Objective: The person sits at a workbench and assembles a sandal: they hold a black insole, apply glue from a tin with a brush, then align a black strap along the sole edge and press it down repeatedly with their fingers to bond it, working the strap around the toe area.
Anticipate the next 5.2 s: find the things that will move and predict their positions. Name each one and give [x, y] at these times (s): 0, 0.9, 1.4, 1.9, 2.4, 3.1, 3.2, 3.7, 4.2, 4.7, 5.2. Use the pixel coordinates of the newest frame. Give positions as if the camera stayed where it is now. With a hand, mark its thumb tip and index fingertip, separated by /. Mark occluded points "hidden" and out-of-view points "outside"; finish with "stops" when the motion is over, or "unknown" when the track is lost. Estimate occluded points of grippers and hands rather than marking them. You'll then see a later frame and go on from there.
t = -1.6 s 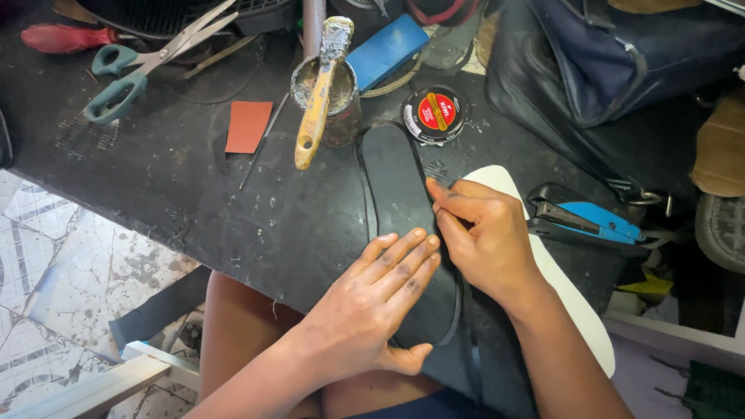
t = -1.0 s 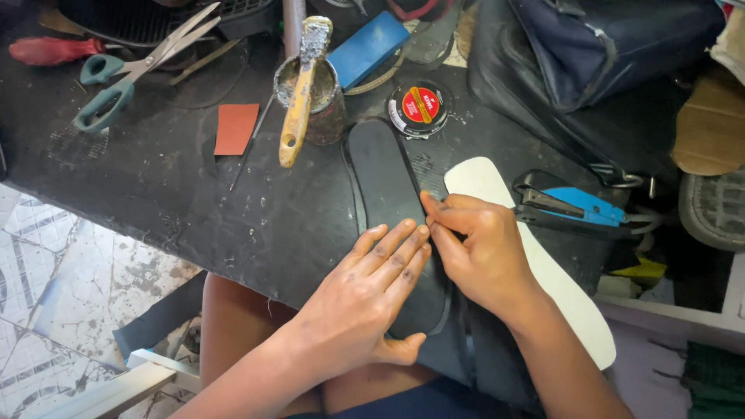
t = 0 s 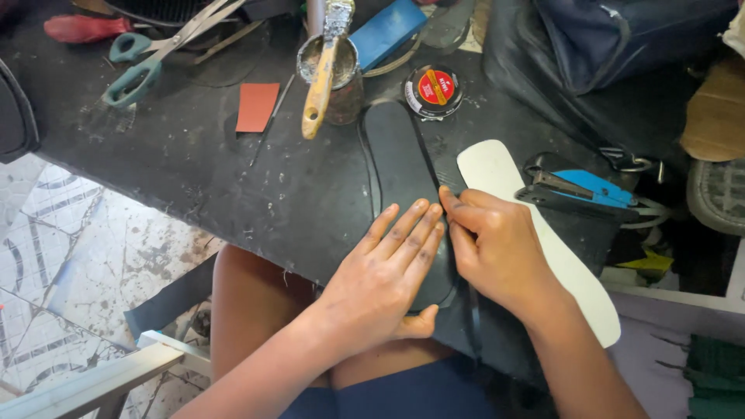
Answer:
thin black strap: [447, 215] [451, 223] [450, 216] [445, 211] [445, 214] [451, 221] [449, 221] [449, 223] [435, 214] [446, 247] [452, 284]
white insole: [551, 247] [551, 247] [551, 247] [551, 247] [551, 247] [551, 247] [551, 247] [563, 253] [534, 239] stops
right hand: [455, 218]/[440, 197] [456, 211]/[450, 199] [436, 157]/[433, 152] [415, 122]/[428, 129] [443, 184]/[460, 192] [430, 154]/[447, 159] [440, 173]/[458, 182] [456, 199]/[454, 177] [438, 171]/[430, 166] [413, 169]/[430, 165] [414, 150]/[424, 156]

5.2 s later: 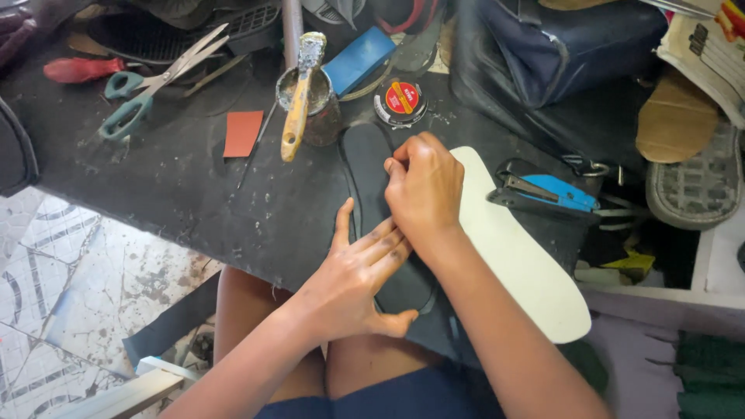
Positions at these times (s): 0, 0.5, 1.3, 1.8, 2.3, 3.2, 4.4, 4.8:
thin black strap: [433, 283] [425, 237] [426, 250] [425, 260] [431, 263] stops
left hand: [409, 317]/[409, 240] [406, 309]/[413, 233] [409, 303]/[410, 227] [410, 291]/[408, 219] [410, 282]/[412, 222] [402, 283]/[406, 218] stops
right hand: [390, 162]/[400, 166] [432, 241]/[432, 229] [432, 279]/[433, 268] [417, 304]/[429, 289] [415, 297]/[426, 307] [366, 340]/[357, 355] [415, 303]/[405, 319] [417, 300]/[407, 314]

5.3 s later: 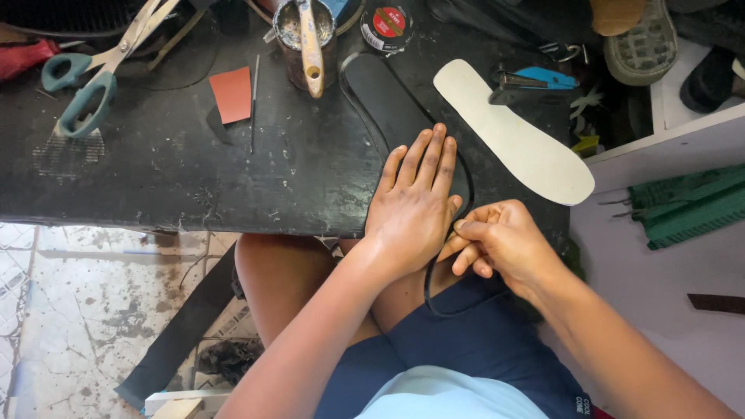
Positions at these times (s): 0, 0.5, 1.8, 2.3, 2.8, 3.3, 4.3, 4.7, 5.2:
thin black strap: [469, 182] [472, 180] [477, 171] [483, 171] [480, 167] [479, 166] [477, 167] [478, 172] [479, 174]
left hand: [458, 201]/[447, 138] [458, 199]/[450, 137] [451, 266]/[429, 263] [447, 242]/[438, 244] [440, 231]/[428, 232] [433, 223]/[424, 224] [420, 205]/[438, 171] [419, 204]/[436, 182] [416, 203]/[436, 182]
right hand: [462, 221]/[455, 240] [458, 224]/[463, 244] [473, 226]/[452, 213] [474, 226]/[458, 213] [474, 224]/[461, 214] [471, 224]/[458, 214] [467, 225]/[455, 213] [502, 173]/[494, 173] [468, 227]/[492, 240]

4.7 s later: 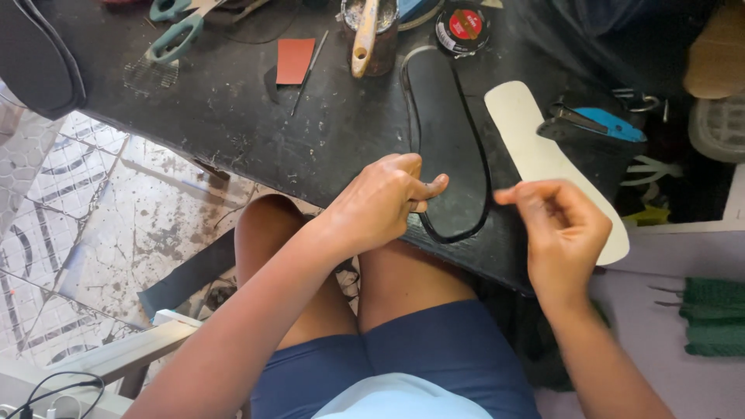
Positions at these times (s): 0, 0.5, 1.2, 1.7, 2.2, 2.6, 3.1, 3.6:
thin black strap: [488, 186] [488, 189] [486, 185] [490, 190] [491, 193] [482, 188] [474, 186] [474, 176]
left hand: [421, 201]/[444, 185] [418, 199]/[444, 185] [418, 200]/[443, 184] [420, 200]/[436, 190] [419, 199]/[435, 194] [411, 200]/[440, 182] [396, 204]/[433, 180] [406, 206]/[438, 184]
right hand: [510, 193]/[502, 191] [464, 239]/[484, 259] [456, 245]/[453, 236] [447, 255]/[442, 238] [471, 240]/[464, 278] [463, 232]/[456, 268] [481, 210]/[474, 253] [462, 205]/[468, 188]

